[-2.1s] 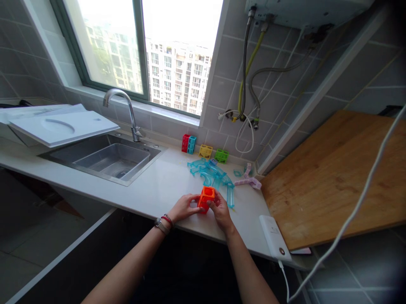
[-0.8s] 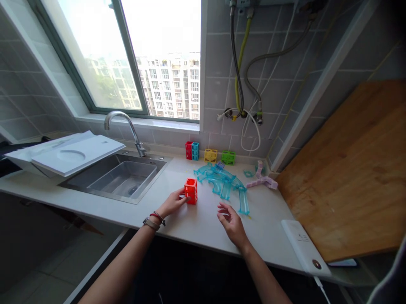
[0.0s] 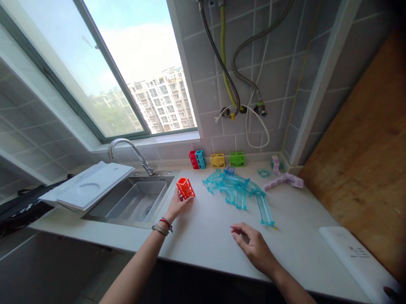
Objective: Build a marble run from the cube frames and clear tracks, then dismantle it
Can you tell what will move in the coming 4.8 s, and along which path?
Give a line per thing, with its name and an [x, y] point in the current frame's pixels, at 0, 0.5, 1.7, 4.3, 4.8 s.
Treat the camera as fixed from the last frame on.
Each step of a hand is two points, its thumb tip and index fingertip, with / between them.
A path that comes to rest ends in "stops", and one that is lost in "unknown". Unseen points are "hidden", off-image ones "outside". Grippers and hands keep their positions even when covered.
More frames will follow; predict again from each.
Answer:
orange cube frame block: [185, 189] [186, 181] [229, 229] [195, 159] [195, 159]
left hand: [192, 197]/[187, 186] [193, 189]/[187, 182] [227, 240]/[230, 219] [212, 199]/[209, 184] [216, 206]/[221, 206]
right hand: [234, 234]/[230, 230] [233, 236]/[229, 231] [235, 237]/[231, 224] [230, 241]/[226, 238] [228, 233]/[225, 231]

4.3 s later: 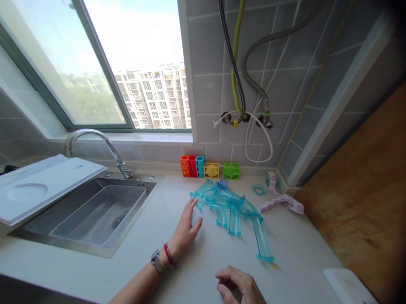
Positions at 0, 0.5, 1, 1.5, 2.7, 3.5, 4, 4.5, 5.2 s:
orange cube frame block: [185, 166] [185, 166] [185, 166] [195, 164] [214, 165] stops
red cube frame block: [193, 166] [193, 166] [193, 166] [201, 166] [224, 166] stops
blue cube frame block: [200, 166] [200, 166] [200, 166] [209, 168] [232, 167] stops
yellow cube frame block: [212, 170] [212, 170] [212, 170] [221, 169] [243, 171] stops
green cube frame block: [231, 171] [231, 171] [231, 171] [231, 171] [260, 172] stops
short clear blue track piece: [259, 190] [259, 190] [259, 190] [259, 190] [259, 190] [261, 186] [263, 183] [217, 240] [187, 232]
short clear blue track piece: hidden hidden hidden hidden hidden hidden hidden [215, 252] [207, 268]
left hand: [201, 220]/[198, 201] [205, 231]/[212, 231] [182, 166]/[179, 164] [201, 171]/[199, 168] [221, 170]/[214, 160] [273, 191]/[271, 187] [262, 187]/[258, 184] [225, 227]/[220, 231] [194, 248]/[190, 249]
right hand: [221, 288]/[215, 281] [221, 283]/[216, 275] [224, 278]/[222, 281] [227, 276]/[223, 279] [226, 280]/[222, 278] [222, 282]/[219, 278] [221, 280]/[219, 278] [226, 277]/[222, 259] [208, 282]/[207, 257]

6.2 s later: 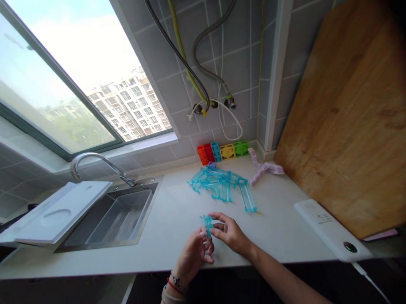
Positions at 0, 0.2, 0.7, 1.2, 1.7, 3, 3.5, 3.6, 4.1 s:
short clear blue track piece: [208, 228] [208, 227] [210, 223] [216, 219] [218, 220] [216, 215] [218, 214] [217, 218] [213, 217]
left hand: [206, 232]/[206, 237] [204, 232]/[207, 233] [205, 228]/[208, 221] [199, 225]/[204, 220] [210, 224]/[209, 218] [214, 224]/[206, 216] [211, 222]/[208, 216] [211, 221]/[208, 216] [201, 222]/[207, 214]
right hand: [210, 231]/[208, 217] [211, 231]/[209, 216] [210, 231]/[209, 216] [211, 229]/[215, 208] [216, 225]/[215, 205] [218, 219]/[217, 212] [224, 212]/[218, 207] [221, 214]/[216, 206] [213, 226]/[214, 208]

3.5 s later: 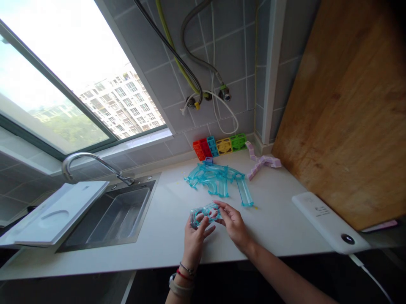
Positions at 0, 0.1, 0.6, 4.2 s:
short clear blue track piece: [198, 215] [198, 216] [201, 213] [189, 161]
short clear blue track piece: [213, 211] [212, 214] [209, 214] [192, 160]
left hand: [207, 218]/[204, 212] [206, 217]/[205, 212] [197, 219]/[203, 210] [189, 189]/[188, 181]
right hand: [219, 208]/[214, 203] [216, 211]/[212, 202] [209, 223]/[210, 204] unknown

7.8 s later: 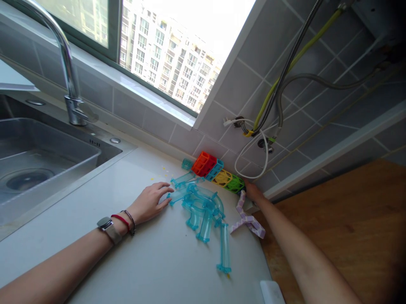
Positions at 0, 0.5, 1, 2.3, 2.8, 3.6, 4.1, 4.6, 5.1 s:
straight clear blue track: [205, 225] [205, 225] [205, 225] [139, 271] [147, 272] [141, 302] [167, 280] [177, 279] [173, 282]
straight clear blue track: [225, 248] [225, 248] [225, 248] [225, 248] [225, 248] [225, 248] [225, 248] [226, 243] [226, 239]
left hand: [171, 199]/[174, 193] [171, 199]/[174, 194] [169, 195]/[172, 192] [101, 284]/[103, 272] [144, 275]/[143, 224] [145, 276]/[157, 254] [164, 286]/[167, 252] [177, 281]/[171, 247] [183, 277]/[174, 243]
right hand: [244, 191]/[242, 179] [242, 191]/[244, 187] unknown

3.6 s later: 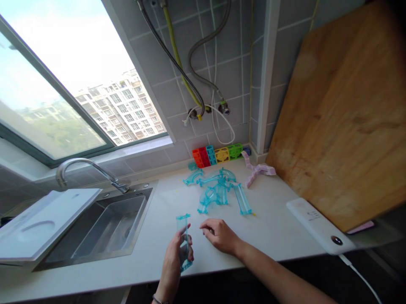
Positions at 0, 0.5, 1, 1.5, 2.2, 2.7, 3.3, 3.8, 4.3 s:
straight clear blue track: [184, 242] [204, 234] [209, 230] [211, 234] [201, 241] [190, 253] [222, 210] [231, 200] [222, 207]
straight clear blue track: [242, 200] [242, 200] [242, 197] [246, 195] [248, 198] [247, 204] [246, 209] [248, 207] [247, 205]
left hand: [180, 232]/[190, 224] [204, 237]/[199, 222] [209, 231]/[200, 218] [214, 229]/[204, 216] [211, 234]/[205, 232] [199, 254]/[190, 227] [220, 195]/[223, 200] [230, 186]/[232, 191] [227, 197]/[225, 195]
right hand: [204, 230]/[200, 231] [211, 244]/[214, 251] [241, 204]/[243, 196] [244, 199]/[247, 190] [240, 197]/[245, 200] [240, 204]/[238, 192] [239, 205]/[241, 204] [242, 201]/[241, 199] [243, 199]/[242, 200]

